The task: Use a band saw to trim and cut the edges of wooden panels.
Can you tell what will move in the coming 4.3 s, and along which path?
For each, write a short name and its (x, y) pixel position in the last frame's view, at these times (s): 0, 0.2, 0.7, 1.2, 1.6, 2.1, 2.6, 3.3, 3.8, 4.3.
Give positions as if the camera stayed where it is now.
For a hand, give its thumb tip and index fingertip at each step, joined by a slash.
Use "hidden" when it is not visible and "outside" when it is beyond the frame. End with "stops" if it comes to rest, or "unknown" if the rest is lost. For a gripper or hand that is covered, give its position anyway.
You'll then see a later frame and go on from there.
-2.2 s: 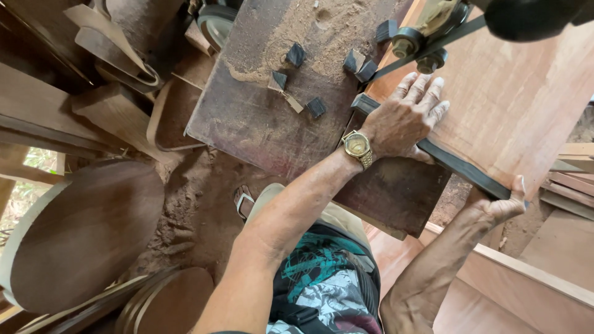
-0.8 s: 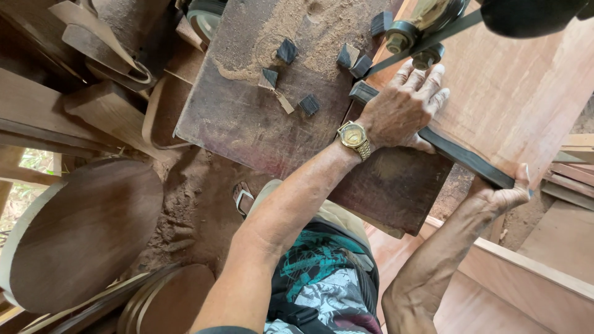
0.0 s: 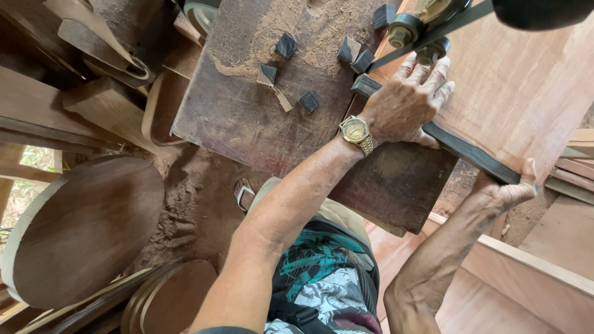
reddish wooden panel with black end strips: (515, 70) (516, 71) (515, 68) (512, 67) (511, 67) (511, 66) (513, 62) (515, 58) (512, 54) (514, 50)
left hand: (436, 150)/(447, 79) (435, 147)/(447, 77) (437, 144)/(446, 74) (437, 142)/(446, 71) (436, 138)/(447, 68) (443, 142)/(444, 63) (451, 142)/(445, 59) (453, 139)/(442, 56) (455, 137)/(440, 52) (458, 134)/(440, 46)
right hand: (534, 162)/(529, 155) (533, 163)/(530, 153) (534, 158)/(531, 148) (535, 156)/(530, 149) (534, 153)/(530, 144) (532, 153)/(525, 162) (533, 147)/(525, 160) stops

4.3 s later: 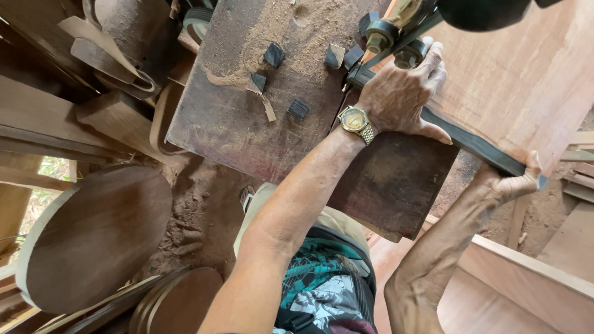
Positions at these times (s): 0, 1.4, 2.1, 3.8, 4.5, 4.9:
reddish wooden panel with black end strips: (509, 59) outside (540, 5) outside outside outside
left hand: (451, 143)/(432, 57) (501, 63)/(503, 33) (518, 78)/(515, 54) unknown
right hand: (538, 155)/(530, 163) outside/(576, 73) outside outside outside outside

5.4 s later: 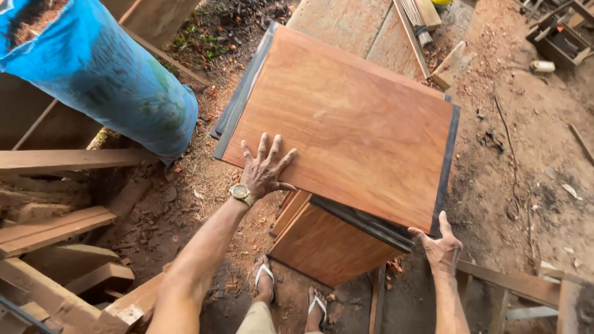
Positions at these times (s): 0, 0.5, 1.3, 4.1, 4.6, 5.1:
reddish wooden panel with black end strips: (342, 128) (320, 160) (320, 160) hidden hidden hidden
orange-grained wooden panel with black end strips: (334, 243) (334, 243) (331, 218) outside hidden hidden
left hand: (295, 191)/(293, 148) (274, 219)/(253, 196) (304, 190)/(278, 185) outside outside outside
right hand: (409, 228)/(444, 209) (401, 234)/(429, 230) (389, 227)/(392, 225) unknown

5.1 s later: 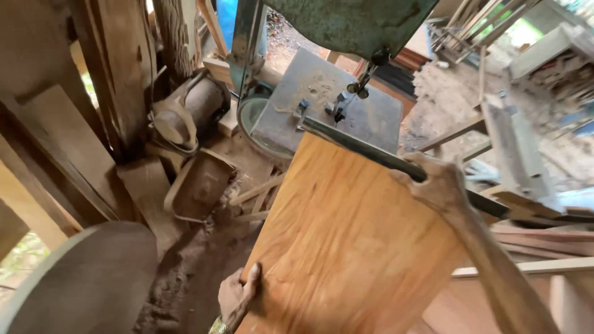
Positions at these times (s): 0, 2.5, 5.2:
orange-grained wooden panel with black end strips: (353, 246) (376, 224) (365, 211)
left hand: (258, 262)/(255, 272) (342, 168)/(329, 148) (334, 171)/(323, 150)
right hand: (393, 176)/(405, 158) outside unknown

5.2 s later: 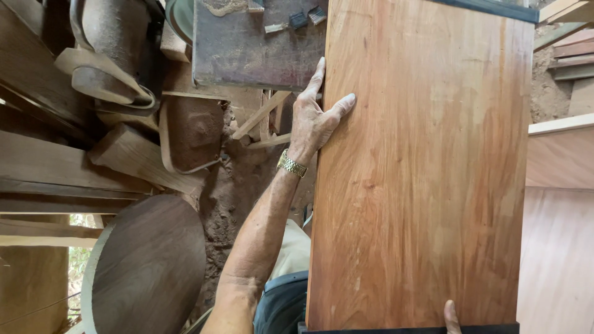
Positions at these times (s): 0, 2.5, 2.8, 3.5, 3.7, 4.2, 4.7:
orange-grained wooden panel with black end strips: (422, 158) (419, 152) (425, 155) (432, 169) (439, 146) (470, 63) (480, 5)
left hand: (352, 98)/(319, 57) (348, 92)/(317, 57) (350, 90)/(316, 57) (338, 197)/(313, 158) (345, 176)/(321, 136) (423, 238)/(426, 195) (424, 159)/(427, 126)

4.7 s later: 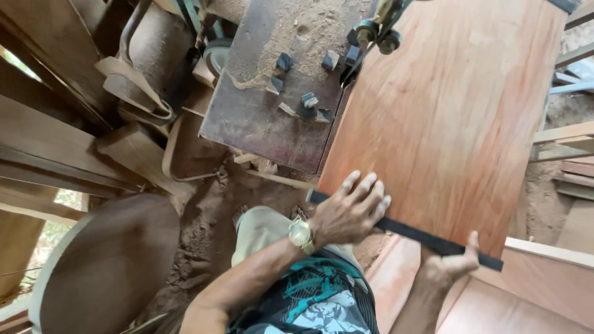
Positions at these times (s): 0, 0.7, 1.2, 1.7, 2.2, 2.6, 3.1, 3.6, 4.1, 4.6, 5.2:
orange-grained wooden panel with black end strips: (445, 111) (453, 83) (458, 74) (458, 71) (466, 66) stops
left hand: (376, 220)/(384, 194) (396, 168)/(405, 146) (417, 163)/(415, 102) (417, 148)/(415, 95) (419, 142)/(414, 89) (419, 140)/(415, 85) (423, 138)/(414, 82) (425, 134)/(413, 79) (422, 132)/(414, 76) stops
right hand: (475, 233)/(468, 211) (496, 179)/(492, 166) (493, 173)/(490, 163) (499, 158)/(499, 145) (499, 152)/(494, 150) (505, 153)/(496, 160) (505, 142)/(497, 151) (505, 140)/(498, 149) (506, 138)/(499, 143) (505, 137)/(497, 141) (505, 134)/(500, 130)

